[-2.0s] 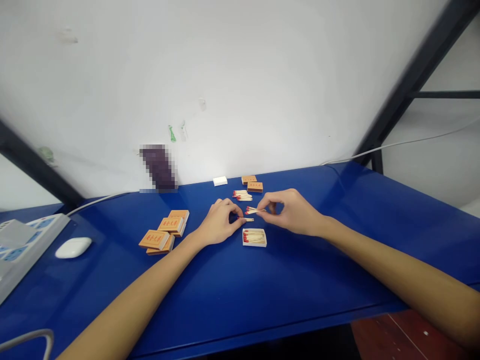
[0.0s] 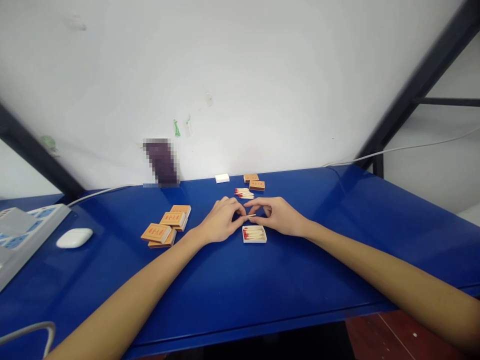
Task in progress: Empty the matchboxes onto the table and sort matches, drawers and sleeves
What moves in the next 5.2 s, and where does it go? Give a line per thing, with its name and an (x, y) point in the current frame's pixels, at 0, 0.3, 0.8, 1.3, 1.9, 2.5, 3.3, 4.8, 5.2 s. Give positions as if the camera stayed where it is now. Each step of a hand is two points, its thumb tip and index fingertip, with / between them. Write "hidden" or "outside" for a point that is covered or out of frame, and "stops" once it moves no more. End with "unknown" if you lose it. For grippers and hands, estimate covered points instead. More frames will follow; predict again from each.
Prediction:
small bunch of matches: (251, 216) (249, 215) (248, 215) (251, 216) (251, 215) (252, 215) (248, 213) (252, 234) hidden
right hand: (249, 220)/(243, 208) (250, 217)/(245, 213) (249, 215)/(249, 218) (253, 218)/(249, 220) (252, 218)/(250, 218) (251, 218)/(251, 220) (251, 214)/(250, 216) (252, 238)/(254, 239) (263, 202)/(263, 206)

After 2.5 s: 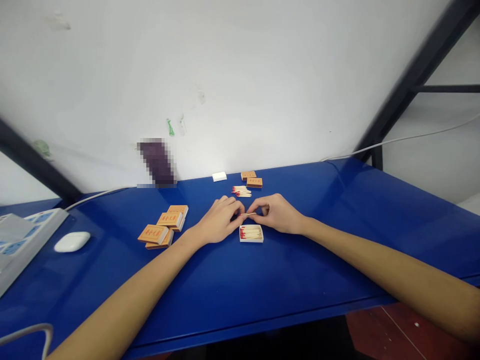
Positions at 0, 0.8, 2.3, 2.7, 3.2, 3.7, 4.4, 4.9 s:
white matchbox drawer with matches: (251, 234) (251, 234) (251, 234) (251, 234) (252, 232) (252, 222) (249, 218) (248, 223)
orange matchbox sleeve: (254, 182) (254, 182) (254, 182) (254, 182) (261, 184) (258, 185) (264, 191) (261, 189)
small bunch of matches: (249, 213) (245, 211) (249, 232) hidden hidden hidden hidden hidden
left hand: (247, 215)/(243, 217) (245, 213)/(242, 216) (243, 206)/(246, 215) (245, 213)/(247, 220) (256, 241)/(256, 227) (249, 228)/(258, 217) (247, 223)/(251, 218) (248, 230)/(253, 219)
right hand: (248, 216)/(249, 218) (247, 213)/(247, 214) (249, 236)/(251, 238) (259, 199)/(260, 204) (267, 193)/(266, 188) (264, 194)/(255, 184) (261, 195)/(265, 193) (268, 190)/(265, 190)

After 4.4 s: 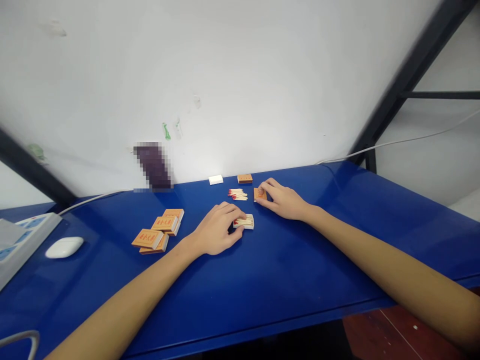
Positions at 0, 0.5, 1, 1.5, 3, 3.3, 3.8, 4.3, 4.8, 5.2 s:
white matchbox drawer with matches: (245, 222) (244, 228) (244, 229) (244, 227) (238, 219) (238, 218) (239, 216) (238, 214) (236, 214) (234, 212)
orange matchbox sleeve: (260, 195) (257, 192) (256, 194) (258, 192) (255, 215) (255, 214) (254, 212) (254, 213) (250, 214) (250, 213)
left hand: (243, 227)/(247, 222) (244, 234)/(249, 223) (243, 237)/(248, 227) (241, 234)/(242, 228) (239, 224)/(242, 218) (240, 224)/(239, 221) (241, 219)/(238, 218) (242, 219)/(242, 215) (236, 216)/(245, 206) (228, 208)/(238, 201)
right hand: (257, 199)/(261, 196) (264, 194)/(261, 194) (256, 198)/(251, 188) (260, 196)/(253, 190) (262, 219)/(248, 214) (261, 221)/(248, 215) (260, 218)/(247, 212) (259, 220)/(246, 210) (253, 222)/(238, 207) (252, 221)/(243, 209)

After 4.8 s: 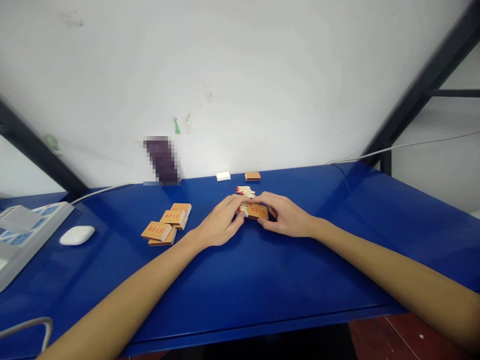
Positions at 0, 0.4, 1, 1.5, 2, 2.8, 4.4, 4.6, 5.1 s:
orange matchbox sleeve: (258, 211) (258, 210) (253, 212) (252, 211) (215, 198) (179, 206) stops
empty white matchbox drawer: (223, 176) (223, 176) (223, 176) (223, 176) (223, 176) (223, 176) hidden (263, 235) (260, 237)
left hand: (244, 212)/(254, 202) (236, 204)/(247, 197) (244, 217)/(247, 214) (244, 216)/(249, 210) (244, 230)/(237, 235) (247, 230)/(239, 236) (248, 222)/(250, 218) (270, 237)/(274, 225) unknown
right hand: (261, 220)/(247, 203) (261, 218)/(251, 206) (257, 222)/(249, 207) (255, 218)/(249, 208) (221, 203)/(216, 199) (187, 193)/(188, 194) (252, 196)/(246, 187) (253, 197)/(249, 196) (251, 195)/(246, 191)

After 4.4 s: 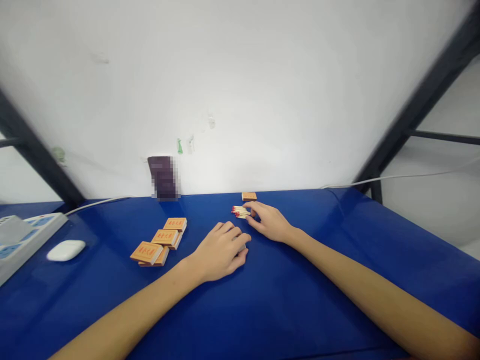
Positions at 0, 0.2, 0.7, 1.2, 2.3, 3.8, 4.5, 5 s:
pile of red-tipped matches: (241, 212) (245, 214) (245, 214) (246, 213) (244, 234) stops
left hand: (246, 247)/(249, 242) (268, 266)/(273, 253) unknown
right hand: (252, 219)/(246, 209) (252, 219)/(248, 218) (251, 218)/(246, 213) (248, 221)/(239, 207) (248, 236)/(237, 232) (250, 235)/(249, 238) (251, 238)/(250, 240) (252, 242)/(251, 244)

